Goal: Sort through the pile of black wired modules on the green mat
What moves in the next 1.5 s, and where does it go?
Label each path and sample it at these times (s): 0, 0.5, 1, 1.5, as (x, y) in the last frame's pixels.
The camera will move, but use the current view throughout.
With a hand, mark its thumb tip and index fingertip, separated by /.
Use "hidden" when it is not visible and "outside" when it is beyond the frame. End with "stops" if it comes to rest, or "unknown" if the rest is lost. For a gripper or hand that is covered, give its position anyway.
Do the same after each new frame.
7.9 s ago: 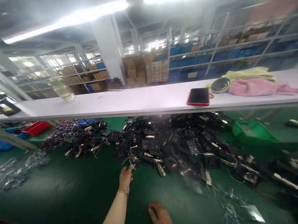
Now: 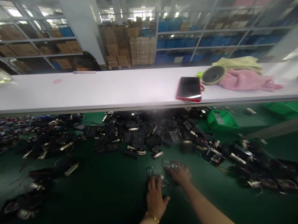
bunch of clear plastic pieces: (163, 175) (131, 180) (100, 185) (53, 203)

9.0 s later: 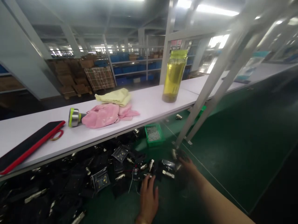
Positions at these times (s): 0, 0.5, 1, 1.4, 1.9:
black module with white wire: (168, 169) (169, 165) (171, 173) (170, 189) outside
black module with yellow wire: hidden (182, 170) (186, 180) (187, 183) (187, 183)
left hand: (151, 188)/(152, 177) (167, 171)/(168, 158) (175, 176)/(175, 173) (172, 191)/(172, 187) outside/(147, 223)

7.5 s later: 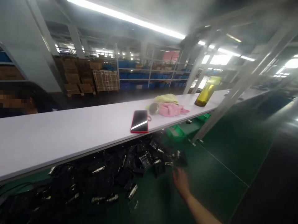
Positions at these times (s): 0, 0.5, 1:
black wired module with metal cylinder: (181, 159) (182, 158) (188, 180)
right hand: (175, 172)/(174, 168) (181, 159)/(178, 154) (194, 188)/(187, 177)

